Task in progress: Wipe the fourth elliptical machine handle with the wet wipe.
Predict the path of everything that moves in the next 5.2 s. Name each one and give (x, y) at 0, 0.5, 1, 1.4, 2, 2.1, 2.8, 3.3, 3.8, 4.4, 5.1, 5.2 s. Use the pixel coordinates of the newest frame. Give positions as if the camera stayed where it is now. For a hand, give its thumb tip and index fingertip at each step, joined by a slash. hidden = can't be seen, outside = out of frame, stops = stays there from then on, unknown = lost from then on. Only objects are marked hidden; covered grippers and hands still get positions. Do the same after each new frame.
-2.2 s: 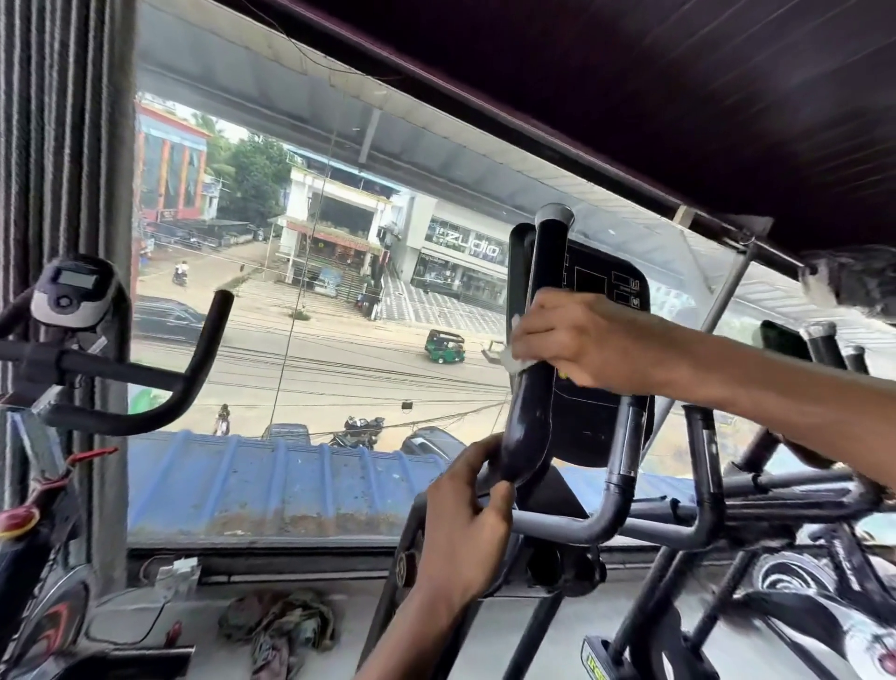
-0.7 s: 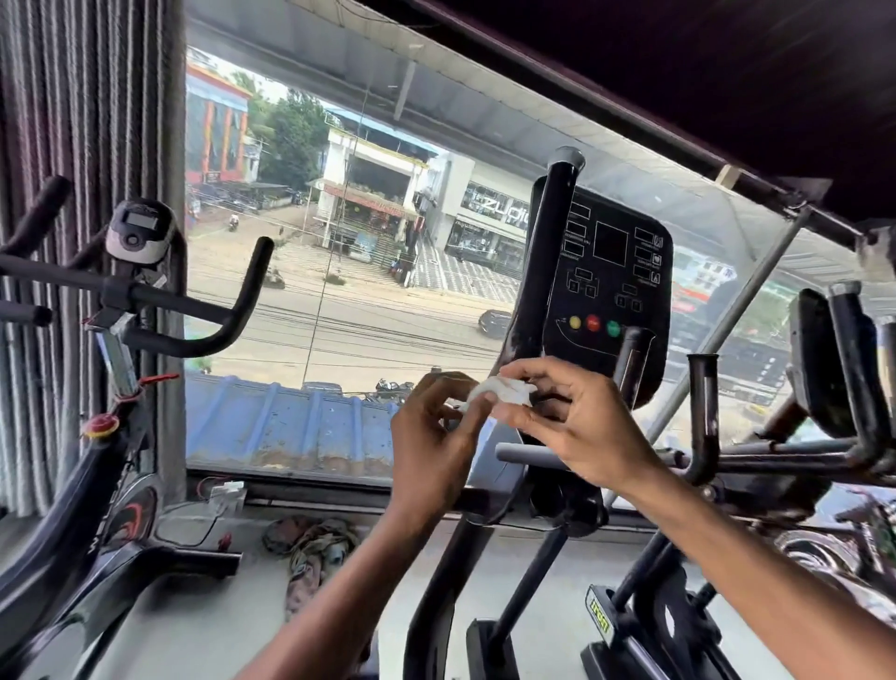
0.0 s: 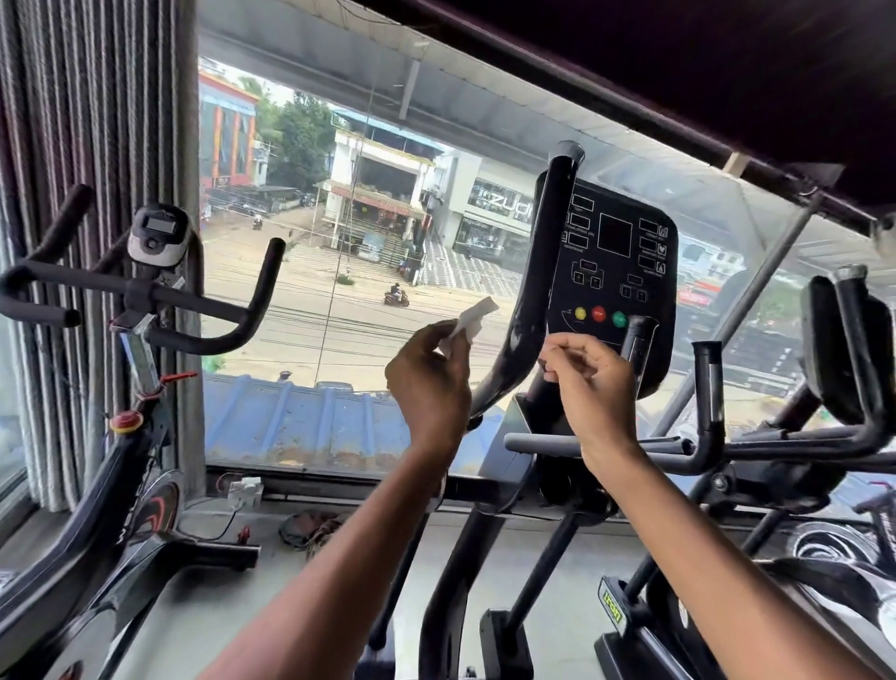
white wet wipe: (473, 318) (500, 357) (497, 358) (494, 365) (496, 367) (488, 369) (472, 387) (467, 393) (481, 383) (490, 377) (495, 352) (507, 322)
left hand: (454, 329)/(459, 330) (484, 394)/(486, 366) (480, 405)/(488, 373) (477, 406)/(483, 376) (474, 399)/(487, 377) (468, 400)/(480, 379) (455, 419)/(469, 397) (444, 427)/(461, 400) (451, 411)/(469, 389) (457, 405)/(476, 381) (487, 365)/(498, 349) (494, 357)/(504, 342)
right hand: (550, 348)/(545, 342) (533, 361)/(532, 354) (508, 382)/(520, 372) (505, 384)/(515, 385) (504, 381)/(513, 388) (505, 382)/(513, 390) (491, 397)/(505, 405) (492, 394)/(503, 411) (491, 392)/(503, 410) (493, 397)/(504, 409) (506, 392)/(521, 379) (514, 386)/(536, 367)

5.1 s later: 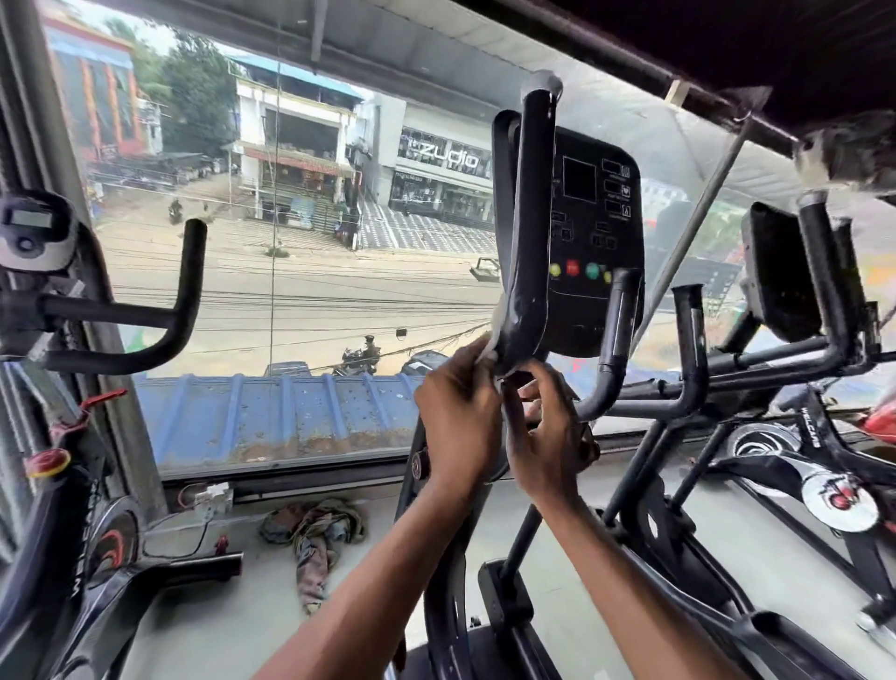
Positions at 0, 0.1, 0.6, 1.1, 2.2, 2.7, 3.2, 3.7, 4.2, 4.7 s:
white wet wipe: (493, 336) (506, 301) (530, 310) (508, 300) (487, 393) (493, 416) (498, 436) (504, 458) (571, 488) (596, 467)
left hand: (487, 352)/(496, 332) (497, 344)/(505, 325) (497, 337)/(496, 320) (476, 348)/(502, 340) (476, 390)/(492, 350) unknown
right hand: (513, 380)/(521, 360) (524, 375)/(541, 347) (547, 328)/(546, 308) (527, 301)/(511, 291) (481, 390)/(481, 385) unknown

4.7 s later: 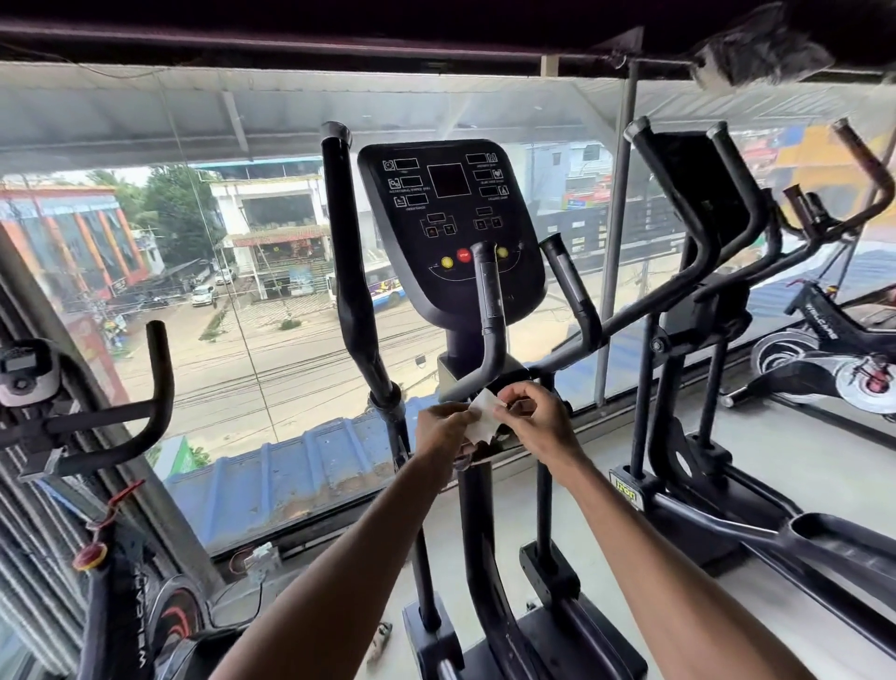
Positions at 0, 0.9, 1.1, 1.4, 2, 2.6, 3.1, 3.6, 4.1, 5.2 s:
white wet wipe: (484, 415) (494, 311) (489, 298) (488, 302) (491, 290) (484, 288) (480, 263) (477, 244) (478, 265) (495, 331)
left hand: (480, 417)/(479, 415) (475, 344)/(484, 339) (479, 332)/(489, 329) (485, 323)/(493, 325) (482, 322)/(492, 328) (481, 323)/(493, 323) (481, 323)/(494, 317) (483, 321)/(494, 315) (483, 322)/(493, 316) (477, 340)/(495, 331)
right hand: (490, 408)/(498, 400) (499, 311)/(504, 299) (495, 305)/(499, 294) (495, 301)/(497, 293) (495, 299)/(497, 296) (489, 291)/(496, 292) (488, 265)/(492, 261) (489, 252)/(482, 249) (487, 271)/(484, 264) (496, 334)/(504, 334)

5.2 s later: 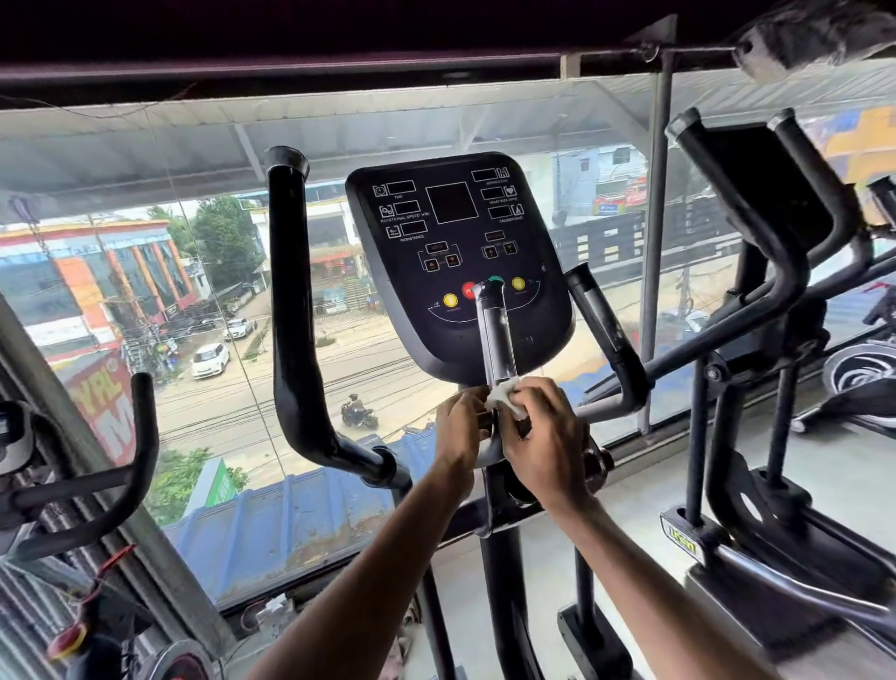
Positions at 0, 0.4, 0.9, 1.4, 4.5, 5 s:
white wet wipe: (504, 398) (508, 414) (505, 433) (512, 458) hidden hidden
left hand: (481, 409)/(504, 398) (482, 407)/(504, 403) (483, 412)/(507, 403) (487, 417)/(500, 407) (491, 434)/(501, 427) unknown
right hand: (505, 401)/(516, 402) (514, 416)/(518, 413) (513, 446)/(517, 435) (516, 463)/(519, 455) unknown

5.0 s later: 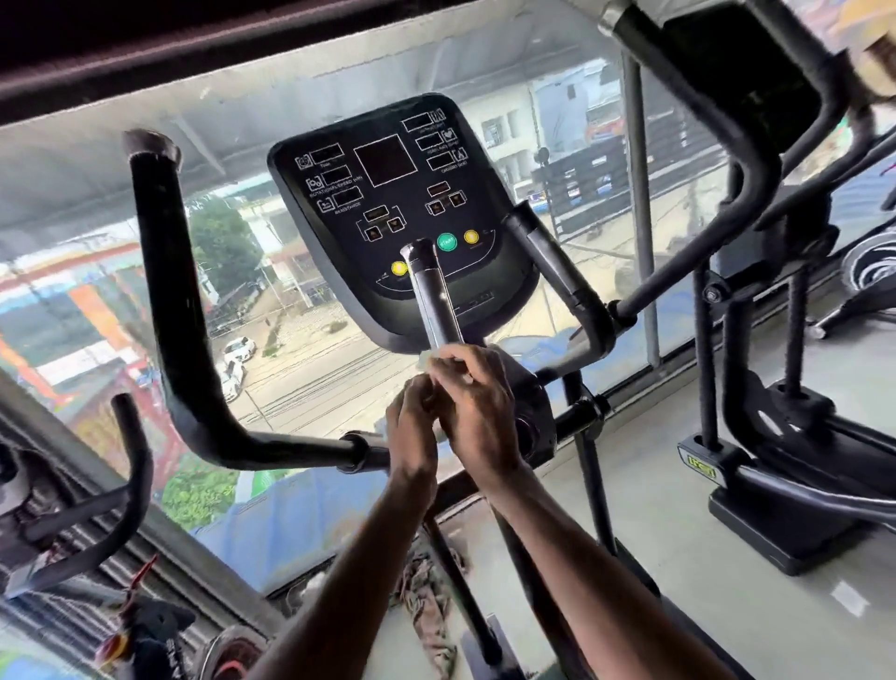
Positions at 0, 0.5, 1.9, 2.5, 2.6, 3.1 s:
white wet wipe: hidden (416, 340) (410, 255) (427, 257) (419, 263) (420, 295)

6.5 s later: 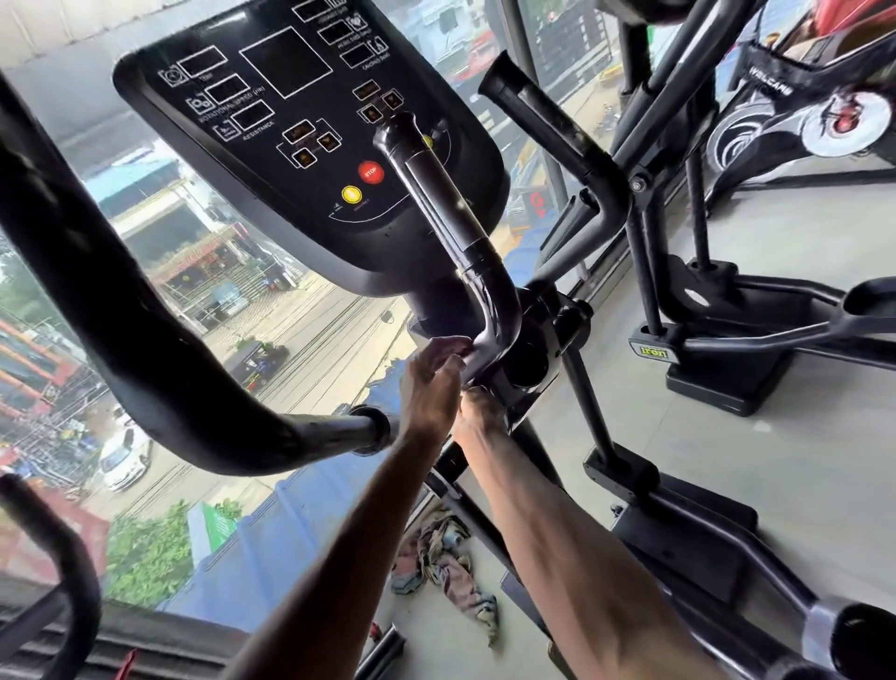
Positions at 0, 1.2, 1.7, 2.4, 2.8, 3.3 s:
white wet wipe: hidden hidden (405, 379) (435, 369) (433, 376) (443, 360)

